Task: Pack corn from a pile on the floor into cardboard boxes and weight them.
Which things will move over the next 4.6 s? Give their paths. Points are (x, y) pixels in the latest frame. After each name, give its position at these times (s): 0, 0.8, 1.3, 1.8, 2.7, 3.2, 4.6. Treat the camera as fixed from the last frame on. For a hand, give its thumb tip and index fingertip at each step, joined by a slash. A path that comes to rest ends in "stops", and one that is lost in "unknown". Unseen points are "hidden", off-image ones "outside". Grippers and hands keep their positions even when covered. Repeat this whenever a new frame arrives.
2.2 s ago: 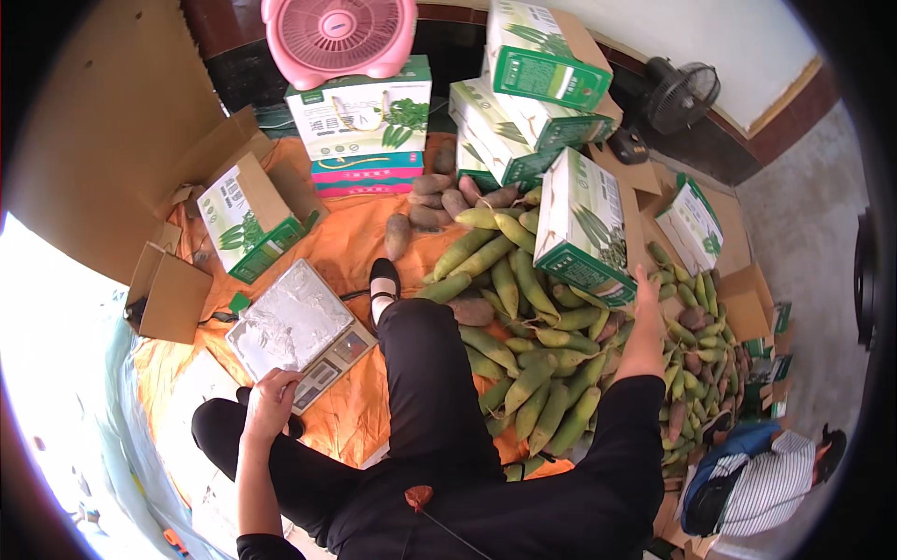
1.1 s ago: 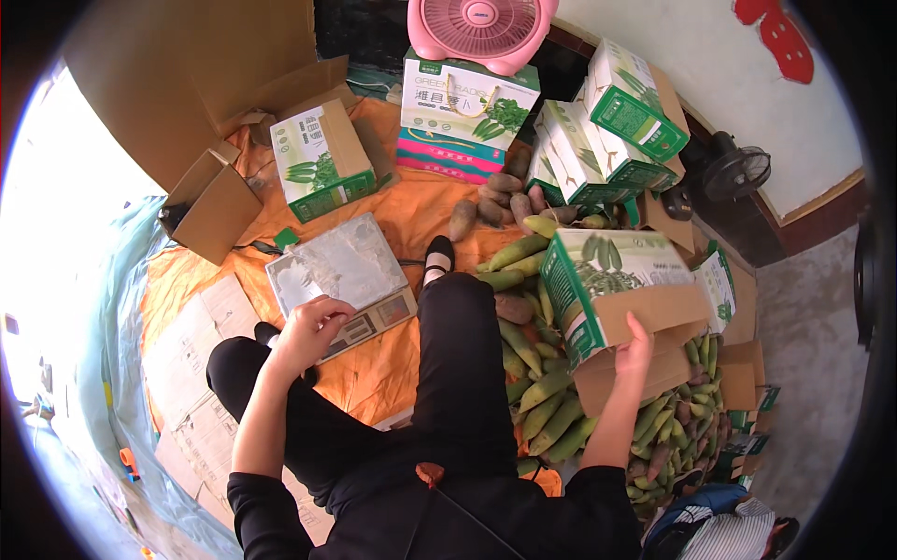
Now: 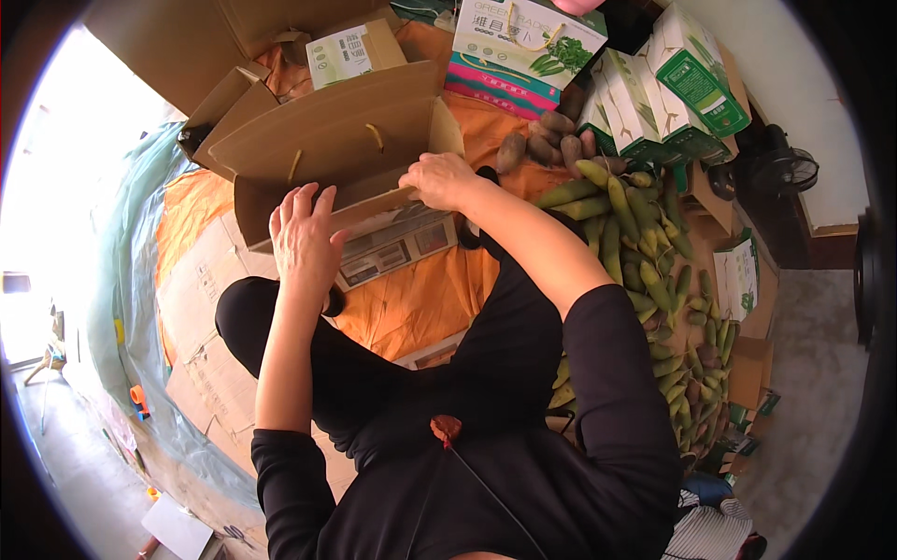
open green and white carton with yellow cord handles: (336, 157) (350, 166) (346, 172) (348, 169) (356, 172) (364, 166) (348, 170)
green radish: hidden hidden (536, 316) (521, 306) (560, 215) (339, 191) hidden
left hand: (339, 232)/(332, 189) (327, 241)/(320, 234) (321, 242)/(315, 231) (322, 239)/(316, 227) (336, 245)/(337, 235) (340, 241)/(339, 232) (316, 240)/(311, 230)
right hand: (415, 195)/(409, 190) (510, 150)/(506, 136) (511, 322)/(510, 313) (533, 304)/(530, 298) (576, 241)/(591, 212) (368, 187)/(367, 167) (585, 275)/(593, 264)

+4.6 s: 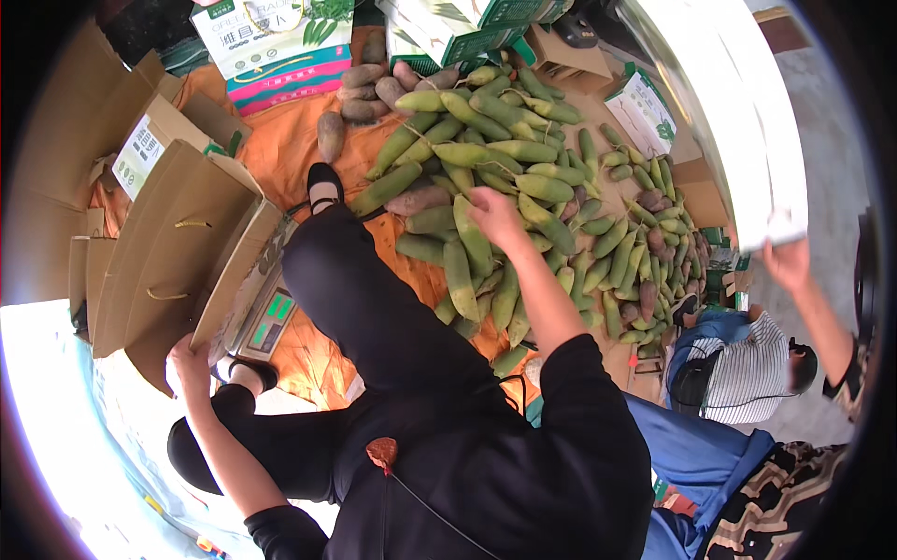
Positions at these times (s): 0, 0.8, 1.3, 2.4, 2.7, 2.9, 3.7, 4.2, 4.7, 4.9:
open green and white carton with yellow cord handles: (189, 266) (195, 261) (195, 253) (194, 268) (197, 260) (200, 264) (212, 289) (212, 285) (198, 278) (199, 267)
white and green radish carton with green flap: (729, 119) (729, 119) (634, 123) (514, 63) outside hidden (114, 160) (141, 141) (145, 170) (145, 170)
left hand: (203, 345)/(196, 338) (211, 347)/(204, 338) (210, 339)/(205, 328) (218, 345)/(213, 334) (223, 342)/(219, 329) (227, 340)/(221, 329) (226, 368)/(230, 351) (218, 365)/(224, 347) (212, 362)/(216, 344) (208, 350)/(211, 336)
right hand: (468, 210)/(473, 194) (678, 35)/(669, 38) (733, 99)/(766, 69) outside unknown

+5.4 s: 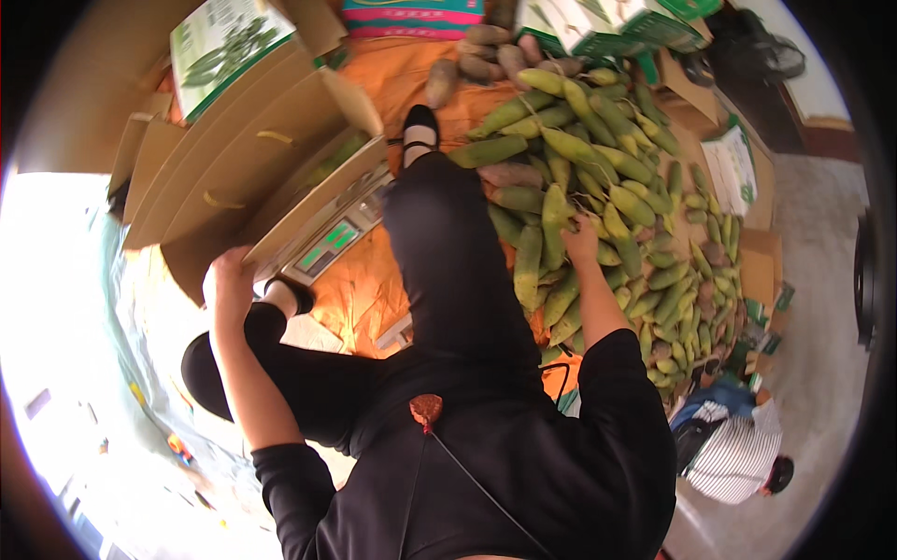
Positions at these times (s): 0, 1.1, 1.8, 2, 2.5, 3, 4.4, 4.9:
green radish with pale tip: (555, 224) (523, 110) (259, 212) (267, 203) (287, 181) (307, 162) stops
green radish: (528, 266) (528, 266) (528, 266) (528, 266) (528, 266) (541, 249) (281, 197) (281, 197)
right hand: (560, 231)/(575, 216) (546, 113)/(577, 72) (274, 227)/(253, 199) (237, 236)/(217, 200) (557, 189)/(568, 181) (529, 271)/(558, 254) (251, 199)/(231, 171) (543, 161)/(544, 145)

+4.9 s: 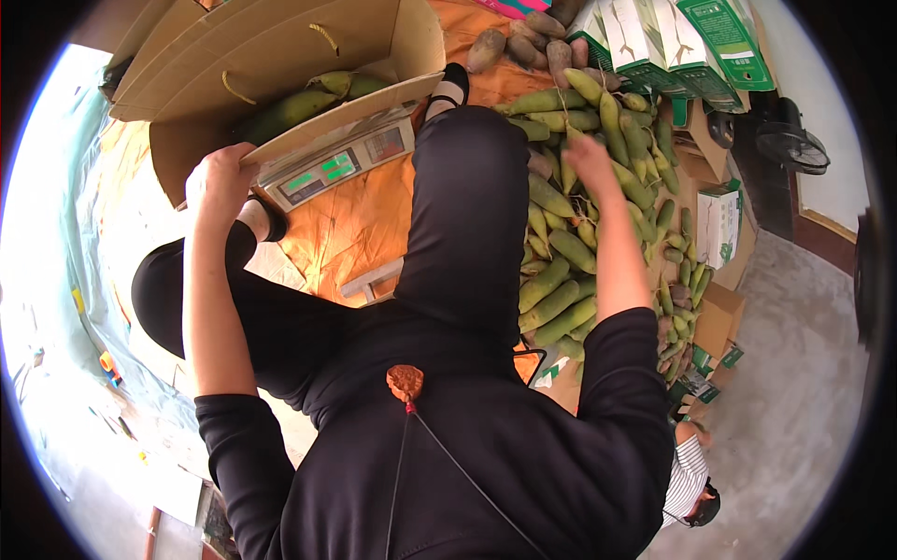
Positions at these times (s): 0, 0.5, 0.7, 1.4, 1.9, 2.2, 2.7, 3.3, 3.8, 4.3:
long green radish: hidden hidden hidden (614, 103) outside (355, 85) stops
left hand: (253, 166)/(256, 156) (260, 158)/(261, 148) (254, 165)/(257, 155) (253, 165)/(260, 152) (252, 167)/(259, 155) (255, 163)/(262, 152) (249, 164)/(251, 155) (261, 157)/(259, 144) (241, 171)/(237, 160) (248, 169)/(249, 160)
right hand: (563, 156)/(567, 142) (526, 194)/(531, 170) (517, 190)/(525, 174) (617, 106)/(642, 91) outside (366, 25)/(387, 13) (582, 123)/(582, 115) (537, 270)/(538, 267) (593, 252)/(615, 242) (587, 262)/(611, 254)

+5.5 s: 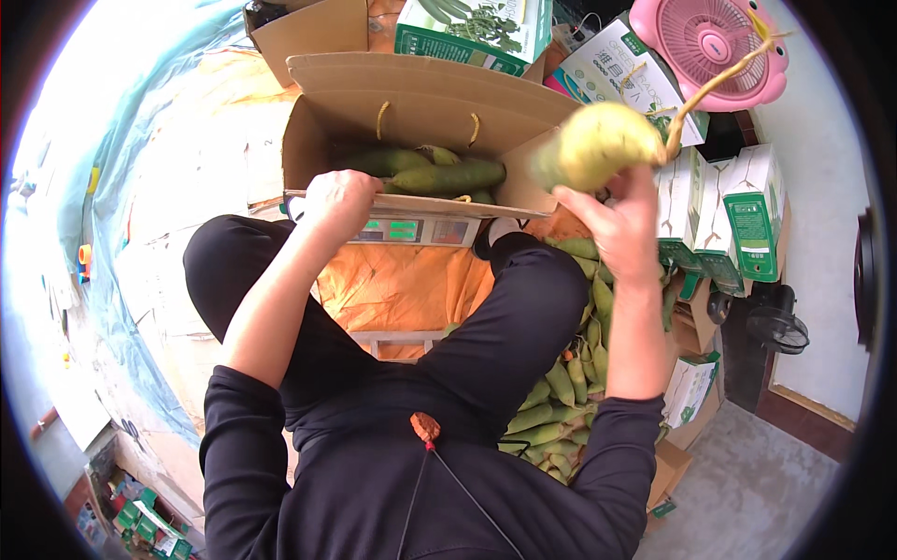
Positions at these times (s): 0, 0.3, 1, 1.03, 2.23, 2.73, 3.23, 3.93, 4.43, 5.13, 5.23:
open green and white carton with yellow cord handles: (428, 140) (425, 137) (425, 142) (425, 143) (421, 142) (412, 154) (409, 149) (429, 161) (425, 141) stops
green radish with long root: (596, 147) (462, 140) (399, 152) stops
yellowish green radish: (559, 332) (559, 332) (559, 332) (559, 332) (559, 332) (544, 337) (519, 347) (578, 319) (583, 312) (626, 282) (656, 261)
left hand: (364, 200)/(371, 196) (363, 201)/(374, 197) (360, 198)/(373, 190) (362, 198)/(373, 189) (354, 190)/(354, 179) (351, 194)/(351, 183) (345, 193)/(349, 181) (352, 201)/(359, 168) (343, 210)/(344, 200) stops
right hand: (560, 186)/(595, 132) (454, 128)/(461, 128) (621, 196)/(610, 179) (624, 213)/(616, 198) (511, 379)/(515, 374) (518, 370)/(527, 370) (500, 359)/(500, 363) (551, 351)/(553, 366) (569, 334)/(566, 342) (660, 325)/(662, 317) (701, 320)/(702, 307)

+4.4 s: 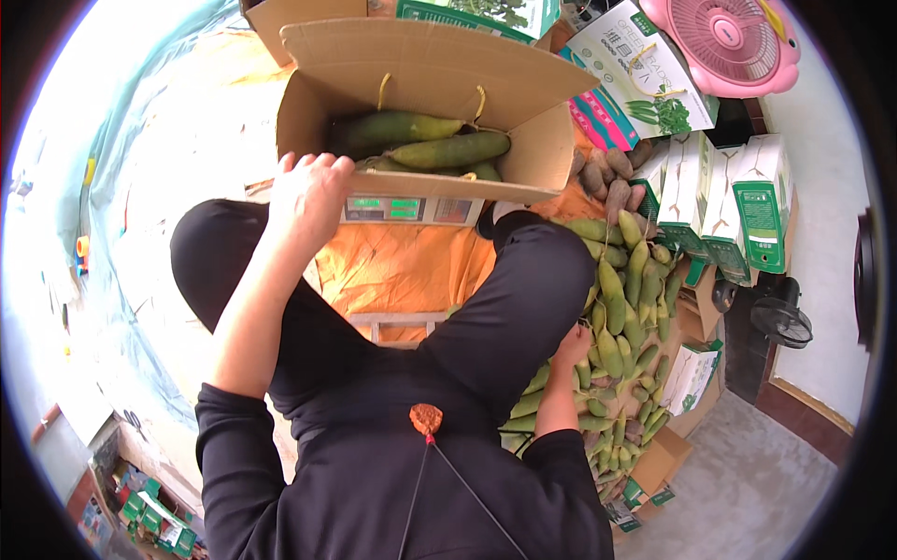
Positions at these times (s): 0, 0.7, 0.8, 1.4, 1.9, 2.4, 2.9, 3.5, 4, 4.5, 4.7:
open green and white carton with yellow cord handles: (428, 115) (432, 114) (430, 112) (431, 113) (427, 128) (429, 132) (425, 125) (428, 119) (430, 140) (431, 123) (430, 114)
yellowish green radish: (590, 297) (636, 271) (668, 250) (397, 125) (406, 158) stops
green radish: hidden hidden hidden hidden hidden hidden (526, 383) (526, 383) (517, 384) (518, 370) (557, 331)
left hand: (341, 188)/(342, 177) (347, 188)/(346, 179) (347, 186)/(346, 178) (351, 182)/(351, 179) (366, 178)/(365, 158) (377, 178)/(375, 149) (359, 173)/(362, 145) (358, 163)/(361, 136) (377, 177)/(371, 143) (364, 182)/(367, 165) (359, 184)/(360, 179)
right hand: (574, 318)/(571, 327) (669, 313)/(671, 305) (713, 310)/(713, 297) (463, 115)/(458, 109) (633, 198)/(629, 182) (533, 339)/(530, 335) (505, 356)/(501, 352) (544, 377)/(548, 377) (529, 368)/(553, 370) (518, 351)/(541, 345) (563, 332)/(586, 328)

